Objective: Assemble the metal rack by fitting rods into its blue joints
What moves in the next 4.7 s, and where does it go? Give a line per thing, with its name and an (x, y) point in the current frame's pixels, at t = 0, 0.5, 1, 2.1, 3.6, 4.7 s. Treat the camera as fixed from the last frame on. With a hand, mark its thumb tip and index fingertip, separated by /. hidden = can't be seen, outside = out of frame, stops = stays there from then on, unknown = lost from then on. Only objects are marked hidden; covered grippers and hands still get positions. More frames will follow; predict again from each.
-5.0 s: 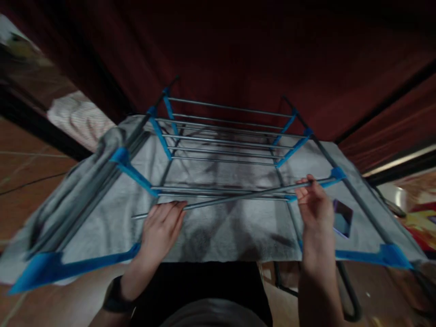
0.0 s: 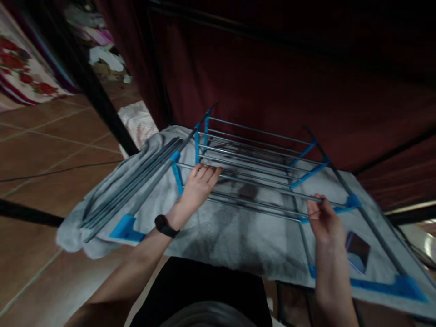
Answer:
gray metal rod: (255, 183) (247, 180) (248, 182) (245, 179) (262, 185) (264, 185)
left hand: (211, 179)/(223, 170) (211, 179)/(226, 167) (211, 180)/(231, 166) (210, 175)/(223, 168) (184, 188)/(192, 176) (188, 158)/(186, 160)
right hand: (322, 198)/(324, 198) (326, 194)/(328, 195) (328, 195)/(329, 196) (340, 210)/(343, 204) (270, 188)/(271, 188) (270, 189)/(273, 191)

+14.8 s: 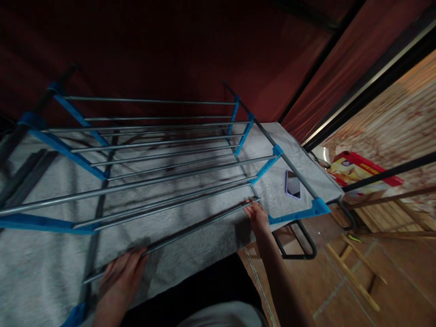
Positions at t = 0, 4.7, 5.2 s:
left hand: (142, 261)/(147, 254) (165, 238)/(166, 232) (153, 241)/(152, 243)

